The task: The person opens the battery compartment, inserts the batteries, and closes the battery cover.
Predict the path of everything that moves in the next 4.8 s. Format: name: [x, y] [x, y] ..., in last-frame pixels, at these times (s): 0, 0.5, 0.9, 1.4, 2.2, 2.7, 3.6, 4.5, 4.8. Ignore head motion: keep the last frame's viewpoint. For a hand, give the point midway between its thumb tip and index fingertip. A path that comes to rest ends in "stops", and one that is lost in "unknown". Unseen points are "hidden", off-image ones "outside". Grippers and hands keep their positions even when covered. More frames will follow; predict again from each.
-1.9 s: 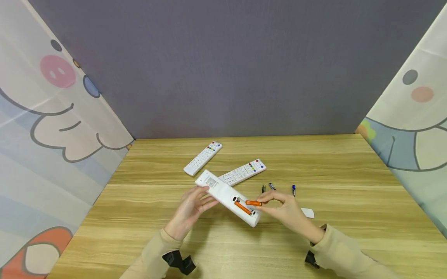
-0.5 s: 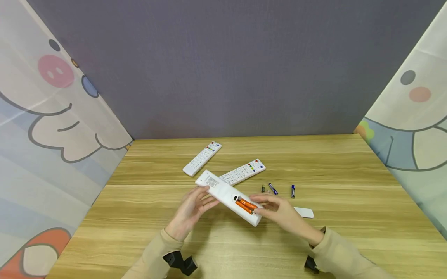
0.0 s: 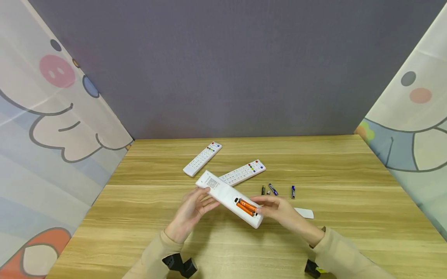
right hand: [254, 209] [253, 208] [253, 210] [254, 209] [275, 205] unknown

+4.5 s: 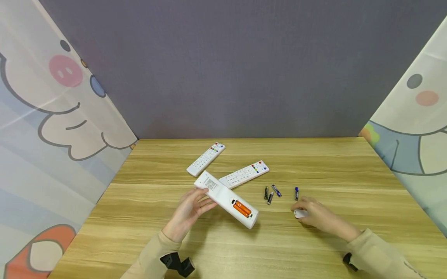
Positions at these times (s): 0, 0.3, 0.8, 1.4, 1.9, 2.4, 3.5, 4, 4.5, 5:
long white remote control: [226, 199] [226, 199] [226, 199] [227, 199] [229, 199] [231, 198] [233, 198] stops
white battery cover: [302, 213] [300, 213] [296, 208] [288, 204] [278, 201] [271, 201] [260, 202] [259, 201] [256, 204] [256, 208]
left hand: [207, 191] [207, 191] [206, 191] [207, 191] [210, 190] [212, 191] [213, 190] [215, 189] stops
right hand: [298, 219] [295, 218] [292, 213] [284, 208] [277, 204] [270, 200] [258, 203] [256, 206] [251, 209] [247, 212]

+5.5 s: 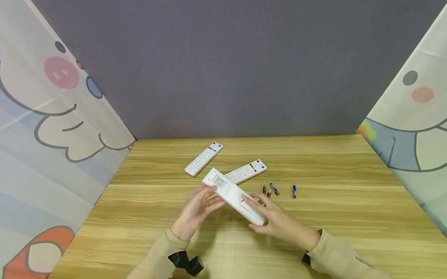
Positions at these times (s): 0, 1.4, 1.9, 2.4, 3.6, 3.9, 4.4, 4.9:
long white remote control: [234, 196] [234, 196] [234, 198] [232, 198] [192, 192] [178, 186] [163, 189] [158, 188]
left hand: [215, 189] [216, 186] [216, 184] [218, 184] [189, 175] [176, 171] [165, 172] [159, 173]
right hand: [245, 216] [246, 217] [245, 218] [241, 218] [274, 211] [284, 206] [294, 202] [296, 202]

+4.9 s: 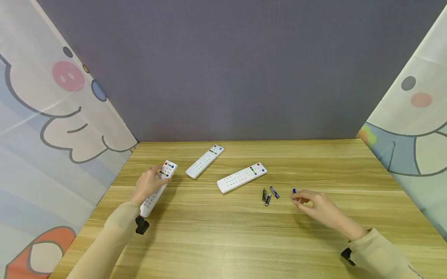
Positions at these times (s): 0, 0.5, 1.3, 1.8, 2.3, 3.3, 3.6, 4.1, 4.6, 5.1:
left hand: [161, 175] [158, 177] [160, 181] [161, 182] [162, 182] [183, 165] [191, 164] [200, 162] [205, 164] [204, 165]

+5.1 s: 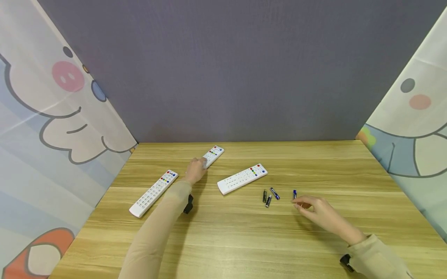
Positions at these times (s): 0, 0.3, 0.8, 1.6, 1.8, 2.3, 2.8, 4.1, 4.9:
white remote control: [206, 162] [205, 161] [207, 157] [206, 157] [206, 158] [209, 163] [214, 168] [229, 174] [231, 182]
left hand: [204, 166] [203, 165] [205, 161] [202, 163] [200, 164] [203, 170] [210, 175] [228, 183] [223, 180]
right hand: [296, 208] [297, 208] [296, 209] [294, 210] [293, 210] [288, 212] [273, 213] [247, 203] [248, 207]

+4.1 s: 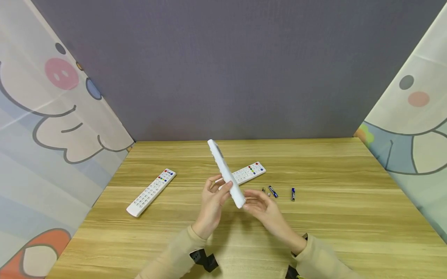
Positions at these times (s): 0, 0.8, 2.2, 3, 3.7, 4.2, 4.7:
white remote control: [227, 174] [230, 182] [232, 190] [232, 191] stops
left hand: [226, 183] [221, 179] [211, 178] [211, 180] [213, 181] [214, 182] [215, 184]
right hand: [245, 203] [246, 207] [252, 220] [247, 215] [242, 210] [243, 213] [244, 215]

